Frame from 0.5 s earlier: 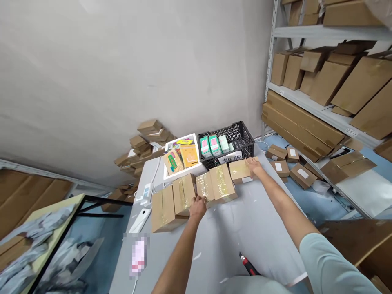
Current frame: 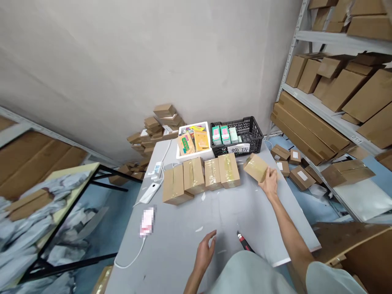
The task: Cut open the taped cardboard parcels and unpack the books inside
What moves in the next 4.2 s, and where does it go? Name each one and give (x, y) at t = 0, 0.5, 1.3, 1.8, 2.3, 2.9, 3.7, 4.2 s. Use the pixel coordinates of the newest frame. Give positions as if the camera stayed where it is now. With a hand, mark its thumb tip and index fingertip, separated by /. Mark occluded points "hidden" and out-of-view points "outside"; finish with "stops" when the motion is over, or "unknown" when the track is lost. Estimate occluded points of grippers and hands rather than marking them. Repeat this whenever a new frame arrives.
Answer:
taped cardboard parcel with white label: (260, 170) (222, 232) (212, 251) (212, 246) (215, 239) (215, 239) (217, 248) (220, 245)
red and black utility knife: (244, 243) (244, 243) (244, 243) (244, 243) (246, 241) (263, 229) (263, 239) (263, 239)
left hand: (213, 237)/(218, 232) (194, 251)/(198, 242) (187, 279)/(189, 257) (200, 275)/(197, 264) (198, 265)/(195, 258) (198, 263)/(195, 260) (195, 263)/(196, 258) (192, 260)/(195, 255)
right hand: (260, 182)/(269, 167) (230, 259)/(233, 228) (230, 277)/(239, 240) (233, 259)/(233, 240) (246, 247)/(246, 237) (265, 239)/(265, 229) (234, 240)/(238, 242) (243, 233)/(243, 234)

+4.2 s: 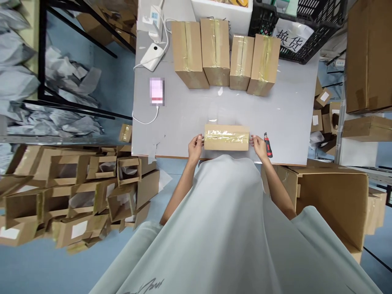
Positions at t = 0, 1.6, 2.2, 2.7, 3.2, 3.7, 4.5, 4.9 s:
left hand: (201, 136)/(203, 136) (204, 143)/(205, 140) (210, 145)/(209, 140) (209, 139)/(208, 140) (209, 151)/(207, 144) (215, 150)/(213, 144) (209, 142)/(210, 140) (213, 147)/(212, 141)

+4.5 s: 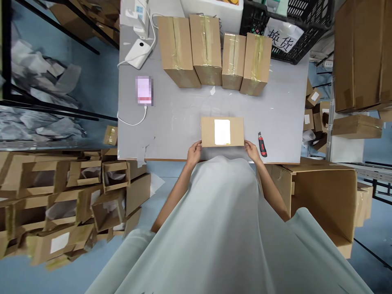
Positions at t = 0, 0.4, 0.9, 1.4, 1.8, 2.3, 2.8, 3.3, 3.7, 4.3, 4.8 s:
taped cardboard parcel with white label: (222, 132) (222, 132) (219, 135) (218, 139) (220, 137) (238, 135) (223, 135) (221, 129) (222, 130) (222, 135) (222, 134)
left hand: (202, 143)/(204, 141) (207, 148)/(206, 142) (198, 136)/(197, 136) (193, 134)/(198, 139) (193, 137)/(200, 142) (217, 132)/(220, 136) (210, 136)/(207, 133) (202, 128)/(204, 126) (200, 122)/(206, 123) (206, 139)/(209, 142) (203, 118)/(208, 122)
right hand: (244, 142)/(241, 140) (240, 147)/(238, 144) (242, 135)/(239, 138) (240, 135)/(238, 133) (233, 144)/(233, 136) (254, 138)/(255, 132) (240, 136)/(235, 134) (240, 129)/(235, 127) (241, 125)/(235, 126) (236, 141)/(234, 143) (237, 115)/(232, 123)

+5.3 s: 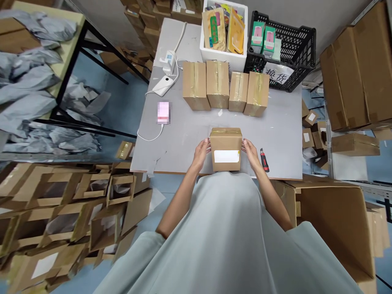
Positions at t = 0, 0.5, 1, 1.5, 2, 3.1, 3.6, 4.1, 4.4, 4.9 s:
taped cardboard parcel with white label: (226, 149) (227, 149) (226, 143) (217, 149) (208, 160) (216, 155) (212, 154) stops
wide taped cardboard parcel: (195, 84) (195, 84) (195, 84) (195, 84) (195, 84) (195, 84) (195, 84) (193, 80) (213, 85) (221, 87)
tall taped cardboard parcel: (217, 82) (217, 82) (217, 82) (217, 82) (217, 82) (217, 82) (217, 82) (217, 81) (233, 87) (243, 87)
small taped cardboard parcel: (239, 91) (239, 91) (239, 91) (239, 91) (239, 91) (239, 91) (239, 91) (237, 89) (252, 95) (260, 95)
cardboard parcel with yellow tape: (257, 93) (257, 93) (257, 93) (257, 93) (257, 93) (257, 93) (257, 93) (256, 91) (271, 96) (279, 97)
left hand: (208, 138)/(212, 138) (212, 149)/(212, 144) (212, 152)/(210, 145) (212, 146)/(205, 136) (198, 157)/(194, 144) unknown
right hand: (244, 140)/(240, 138) (244, 147)/(242, 144) (239, 150)/(240, 144) (239, 147)/(235, 155) (224, 152)/(226, 157) (234, 149)/(237, 150) (246, 127)/(254, 127) (255, 102)/(259, 102) (270, 108)/(271, 108) (270, 121)/(275, 122)

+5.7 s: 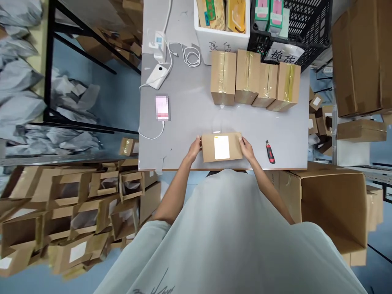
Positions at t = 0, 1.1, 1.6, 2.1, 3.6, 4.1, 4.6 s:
red and black utility knife: (269, 152) (269, 152) (270, 149) (258, 143) (207, 152) (209, 152) (213, 152)
left hand: (199, 135)/(207, 139) (205, 154)/(204, 147) (206, 156)/(202, 146) (212, 159)/(209, 141) stops
right hand: (239, 137)/(238, 137) (252, 150)/(254, 147) (268, 154)/(270, 149) (256, 143)/(256, 145) (211, 154)/(215, 151) (215, 152)/(218, 152) (218, 153)/(220, 153)

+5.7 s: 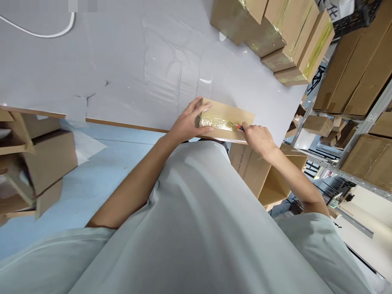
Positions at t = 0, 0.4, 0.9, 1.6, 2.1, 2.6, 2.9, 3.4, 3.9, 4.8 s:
taped cardboard parcel with white label: (227, 121) (225, 122) (228, 124) (214, 123) (216, 121) (229, 122) stops
red and black utility knife: (241, 128) (221, 125) (247, 130) (257, 140) (247, 130) (247, 130) (246, 129) (243, 137) (218, 133) (210, 130)
left hand: (215, 131)/(211, 105) (215, 132)/(210, 104) (215, 132)/(210, 105) (194, 125)/(187, 98) (193, 121)/(188, 96) (206, 125)/(211, 100) (208, 123)/(215, 101) (207, 126)/(214, 103) (212, 106)/(210, 104) (210, 107)/(208, 106)
right hand: (241, 132)/(244, 129) (229, 128)/(226, 126) (251, 132)/(251, 131) (254, 138)/(251, 140) (245, 130)/(242, 122) (246, 132)/(249, 120) (246, 132)/(248, 120) (240, 138)/(242, 125) (217, 137)/(216, 120) (214, 136)/(214, 127)

